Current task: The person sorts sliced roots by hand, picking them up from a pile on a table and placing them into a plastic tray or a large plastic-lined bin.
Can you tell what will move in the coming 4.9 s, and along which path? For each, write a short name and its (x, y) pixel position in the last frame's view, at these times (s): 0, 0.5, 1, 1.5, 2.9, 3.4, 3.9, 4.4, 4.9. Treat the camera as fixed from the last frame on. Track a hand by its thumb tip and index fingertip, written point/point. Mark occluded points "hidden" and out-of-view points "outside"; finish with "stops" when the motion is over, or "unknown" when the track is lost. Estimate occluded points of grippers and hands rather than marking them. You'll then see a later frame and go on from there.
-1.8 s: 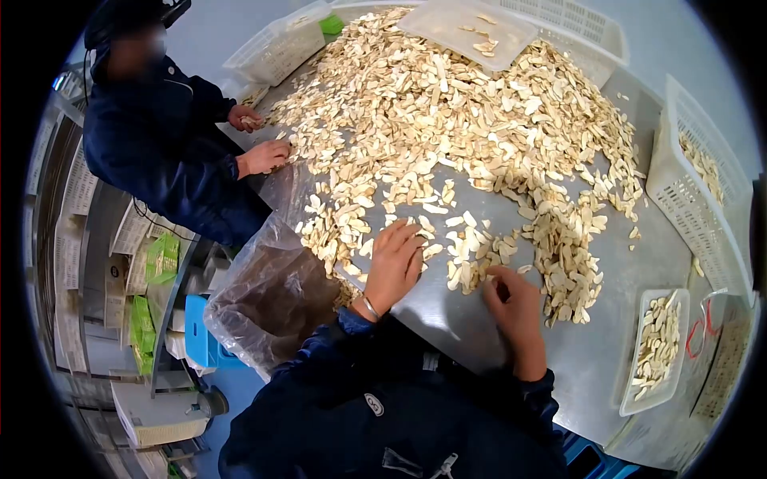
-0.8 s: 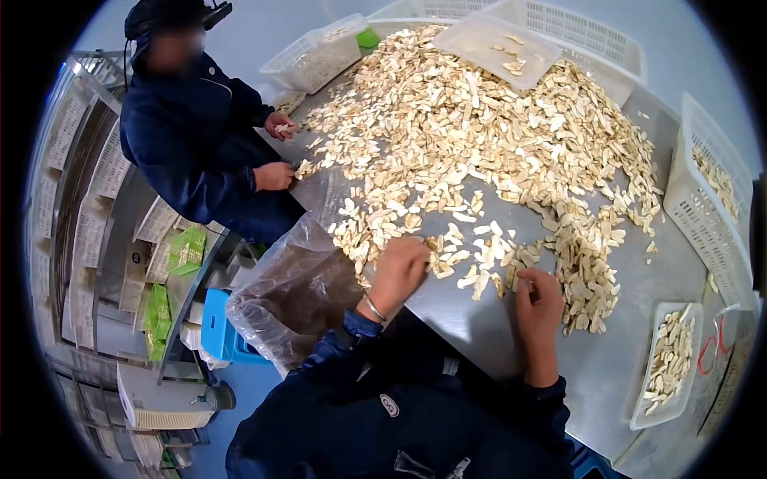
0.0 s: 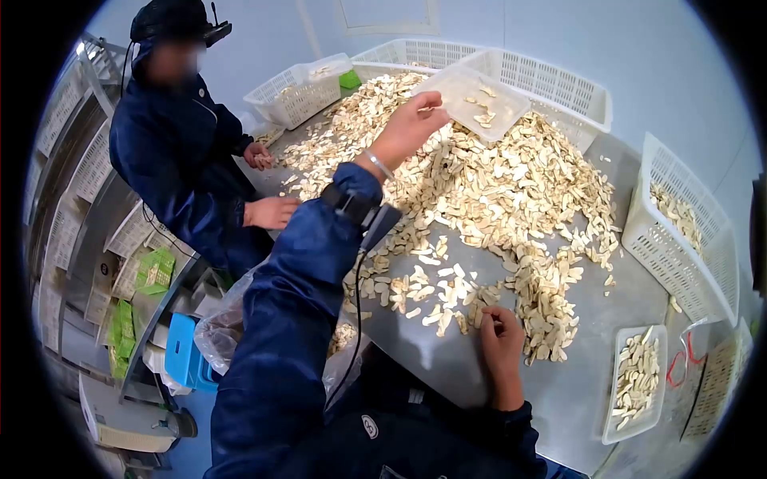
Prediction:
left hand: (449, 111)/(443, 101) (371, 291)/(372, 288) (379, 295)/(379, 289) (388, 289)/(390, 280) (474, 301)/(484, 291) (477, 299)/(480, 288) (467, 297)/(472, 282) (473, 314)/(483, 300) (467, 308)/(470, 303)

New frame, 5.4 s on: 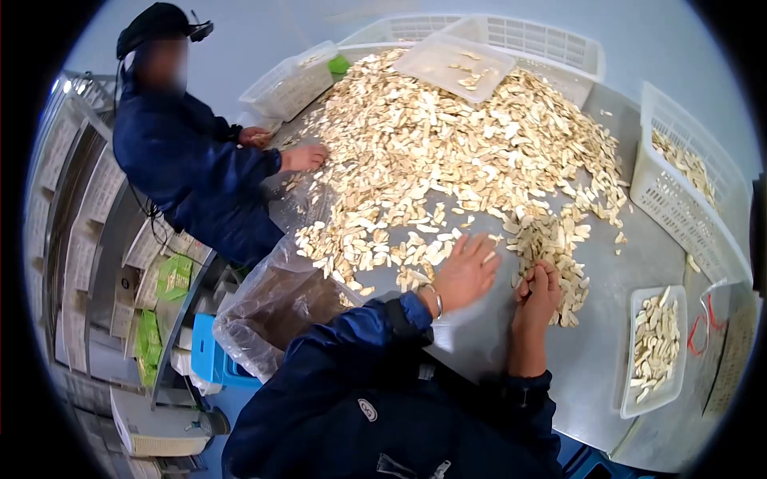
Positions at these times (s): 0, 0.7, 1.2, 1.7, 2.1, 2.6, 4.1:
small batch of root slices: (372, 251) (320, 242) (317, 230) (339, 306) hidden hidden hidden
heap of root slices: (552, 257) (552, 257) (552, 257) (545, 248) (549, 269) (503, 274) (509, 275)
left hand: (491, 277)/(497, 259) (337, 258)/(335, 256) (364, 213)/(350, 197) (323, 255)/(319, 248) (435, 258)/(437, 237) (474, 261)/(480, 253) (469, 246)/(467, 244)
right hand: (540, 266)/(537, 262) (527, 268)/(523, 264) (526, 268)/(523, 263) (553, 265)/(552, 258) (603, 279)/(602, 270) (578, 261)/(578, 248) (538, 268)/(538, 265)

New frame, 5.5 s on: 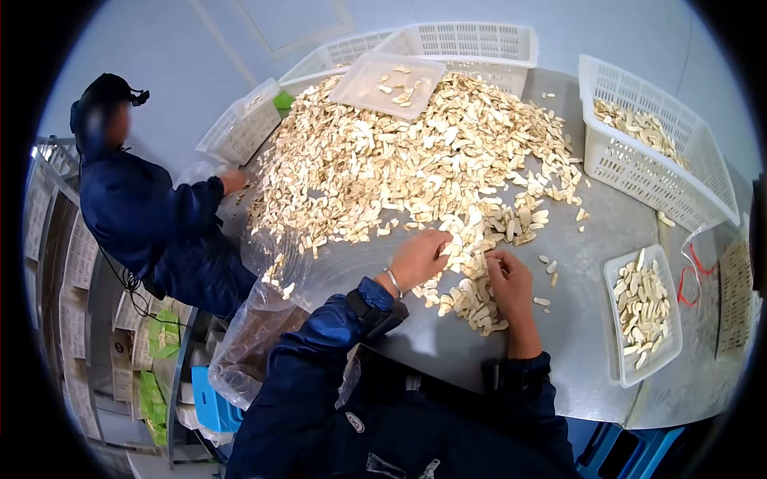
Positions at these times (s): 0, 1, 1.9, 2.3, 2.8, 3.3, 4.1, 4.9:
handful of pale root slices: hidden (495, 263) (488, 266) (485, 268) hidden hidden (484, 271) (478, 273)
left hand: (447, 254)/(448, 241) (445, 263)/(445, 254) (450, 229)/(440, 225) (449, 246)/(451, 241) (445, 235)/(440, 230) (433, 237)/(436, 238) (405, 273)/(405, 268) (413, 286)/(409, 275)
right hand: (490, 260)/(489, 259) (499, 254)/(495, 248) (497, 254)/(494, 260) (490, 257)/(483, 257) (484, 260)/(479, 259) (485, 261)/(479, 257) (485, 261)/(480, 257) (479, 264)/(473, 261)

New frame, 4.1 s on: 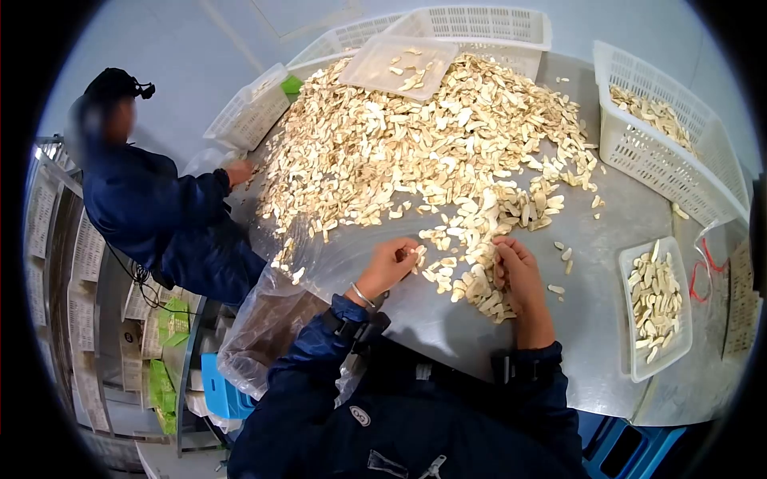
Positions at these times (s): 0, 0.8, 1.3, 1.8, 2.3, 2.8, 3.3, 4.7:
handful of pale root slices: (499, 256) (493, 258) (477, 261) (503, 253) (517, 258) (498, 254) (501, 253) (496, 258)
heap of root slices: (471, 266) (471, 266) (471, 266) (471, 266) (483, 271) (454, 250) stops
left hand: (418, 257)/(417, 252) (425, 271)/(422, 259) (401, 262)/(398, 257) (431, 280)/(436, 271) (472, 292)/(479, 276) (438, 254)/(440, 244) (413, 296)/(408, 288) (407, 384)/(409, 379)
right hand: (500, 246)/(494, 242) (494, 248)/(488, 246) (481, 256)/(473, 253) (509, 239)/(501, 236) (519, 237)/(507, 234) (490, 254)/(482, 250) (491, 249)/(484, 248) (487, 254)/(481, 251)

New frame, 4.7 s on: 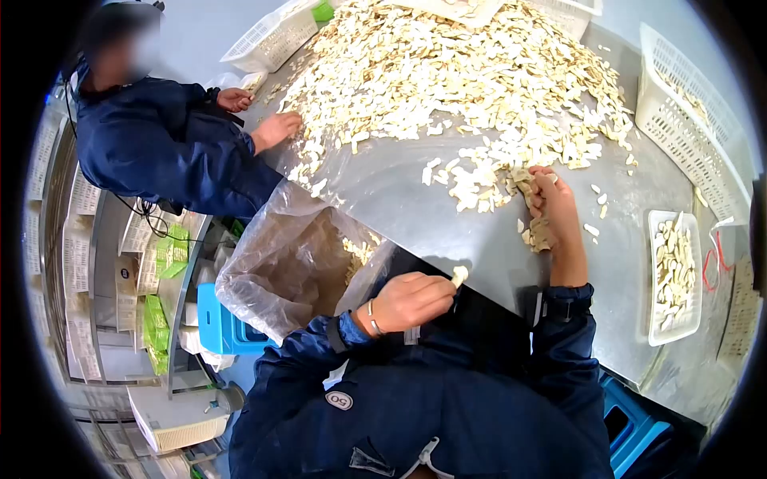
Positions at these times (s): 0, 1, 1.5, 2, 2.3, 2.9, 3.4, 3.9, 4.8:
handful of pale root slices: (545, 181) (541, 179) (518, 182) (514, 184) (514, 186) (515, 183) (513, 184) (514, 184) (543, 180)
broad white root slice: hidden hidden hidden (468, 162) (494, 175) (501, 185) (495, 185) (498, 185) hidden
left hand: (444, 305)/(447, 298) (479, 169)/(478, 161) (482, 159)/(478, 147) (465, 163)/(467, 162) (489, 171)/(493, 170) (489, 191)/(487, 179) (481, 193)/(479, 182) (454, 173)/(455, 167) (450, 185)/(448, 174)
right hand: (537, 174)/(530, 171) (531, 175)/(524, 172) (516, 177)/(505, 173) (506, 185)/(500, 179) (501, 182)/(497, 180) (503, 183)/(501, 177) (503, 183)/(497, 176) (504, 184)/(498, 177) (533, 172)/(528, 168)

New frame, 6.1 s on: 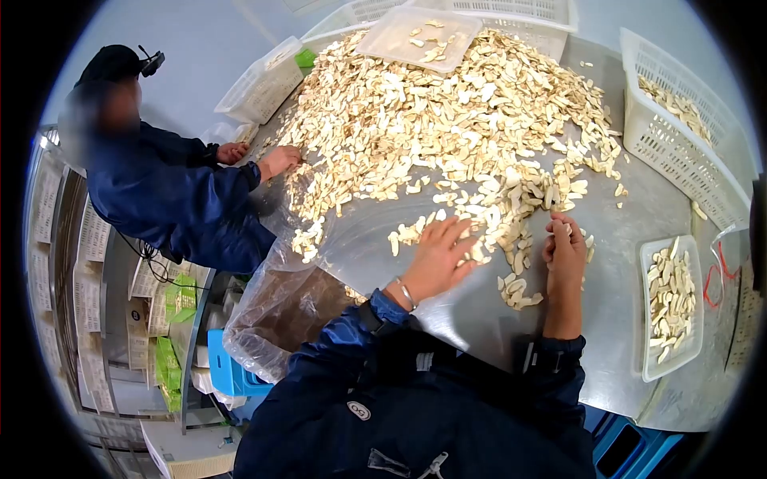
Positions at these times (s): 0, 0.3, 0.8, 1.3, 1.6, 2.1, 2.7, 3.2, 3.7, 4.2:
handful of pale root slices: (563, 231) (557, 229) (553, 229) (541, 230) (536, 232) (526, 235) (525, 235) (518, 244) stops
oval root slice: hidden hidden (453, 209) (446, 225) (452, 222) (451, 219) hidden hidden hidden hidden
long white root slice: hidden hidden hidden hidden hidden hidden (484, 204) (497, 209) (459, 222) (459, 222)
left hand: (472, 263)/(475, 241) (434, 225)/(436, 219) (448, 213)/(450, 205) (434, 216)/(437, 211) (445, 221)/(447, 215) (443, 221)/(442, 218) (476, 213)/(476, 201) (487, 206)/(490, 204) (425, 213)/(428, 209) (432, 242)/(442, 230)
right hand: (557, 220)/(552, 215) (551, 219)/(547, 214) (545, 220)/(541, 215) (534, 222)/(529, 219) (526, 226)/(522, 222) (517, 231)/(511, 226) (515, 232)/(509, 227) (523, 223)/(512, 222) (513, 225)/(506, 230) (525, 225)/(512, 227)

